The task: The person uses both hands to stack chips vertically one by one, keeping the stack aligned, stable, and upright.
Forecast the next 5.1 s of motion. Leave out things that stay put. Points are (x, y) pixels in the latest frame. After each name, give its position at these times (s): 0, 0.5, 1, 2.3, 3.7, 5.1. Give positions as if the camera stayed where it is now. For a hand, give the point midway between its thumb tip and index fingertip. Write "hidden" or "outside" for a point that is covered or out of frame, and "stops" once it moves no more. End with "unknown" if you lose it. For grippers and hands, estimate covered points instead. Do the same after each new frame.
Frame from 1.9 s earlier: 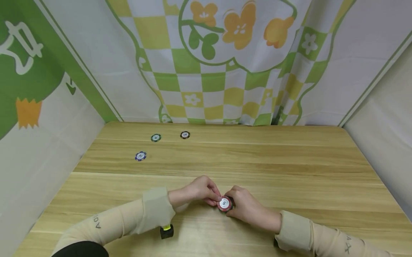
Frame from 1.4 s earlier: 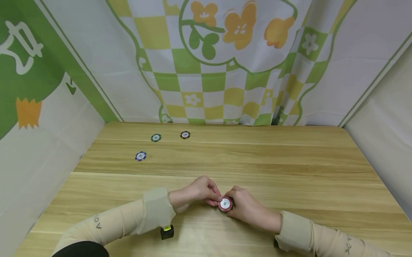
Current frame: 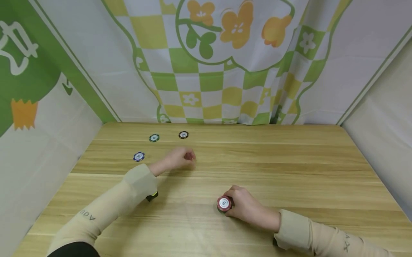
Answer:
black poker chip: (183, 134) (183, 134) (183, 134) (185, 138) (186, 146) (201, 171)
left hand: (189, 161) (188, 145) (186, 136) (182, 138) (184, 144) (196, 169)

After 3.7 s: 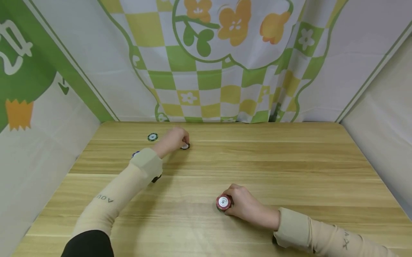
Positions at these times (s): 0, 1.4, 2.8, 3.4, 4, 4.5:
black poker chip: (185, 146) (199, 171) (202, 193) (209, 195) (214, 199) (219, 201)
left hand: (182, 143) (195, 168) (199, 188) (203, 190) (206, 193) (210, 196)

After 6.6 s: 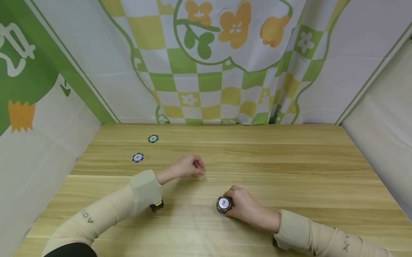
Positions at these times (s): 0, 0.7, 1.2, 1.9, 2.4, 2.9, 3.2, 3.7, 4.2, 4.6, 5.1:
green poker chip: (153, 138) (153, 138) (154, 138) (155, 138) (156, 139) (156, 140) (156, 141) (157, 142) (157, 143) (159, 143) (168, 147)
left hand: (198, 170) (175, 145) (161, 135) (155, 138) (153, 140) (151, 140) (152, 140) (153, 140) (154, 140) (155, 143) (163, 146)

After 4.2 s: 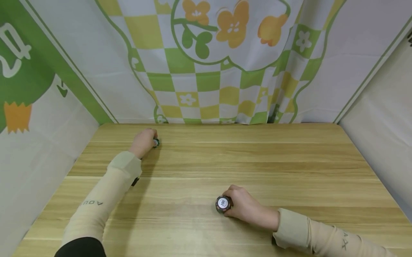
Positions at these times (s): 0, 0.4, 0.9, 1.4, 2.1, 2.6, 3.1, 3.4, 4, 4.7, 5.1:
green poker chip: (156, 143) (157, 143) (167, 148) (173, 151) (181, 160) (188, 168) (192, 175) (196, 179) (200, 187) (205, 192) (208, 193)
left hand: (152, 141) (153, 143) (162, 146) (168, 150) (176, 158) (183, 166) (186, 171) (191, 177) (196, 184) (200, 187) (202, 188)

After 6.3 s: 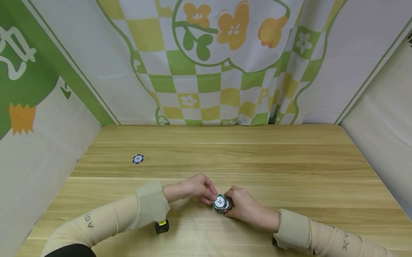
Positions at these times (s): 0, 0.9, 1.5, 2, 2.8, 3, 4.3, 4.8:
left hand: (210, 197) (214, 198) (213, 197) (202, 189) (183, 172) (179, 167) (147, 151) (141, 153)

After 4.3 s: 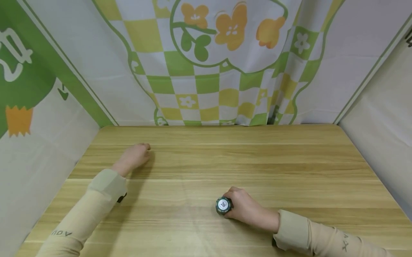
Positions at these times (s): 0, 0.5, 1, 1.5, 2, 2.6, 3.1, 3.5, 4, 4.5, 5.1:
blue poker chip: hidden (141, 158) (140, 159) (141, 160) (142, 163) (155, 165) (167, 171) (173, 175) (180, 181) (188, 189) (196, 196)
left hand: (145, 152) (139, 154) (137, 157) (138, 159) (139, 159) (151, 164) (163, 169) (168, 173) (175, 179) (183, 188) (193, 195)

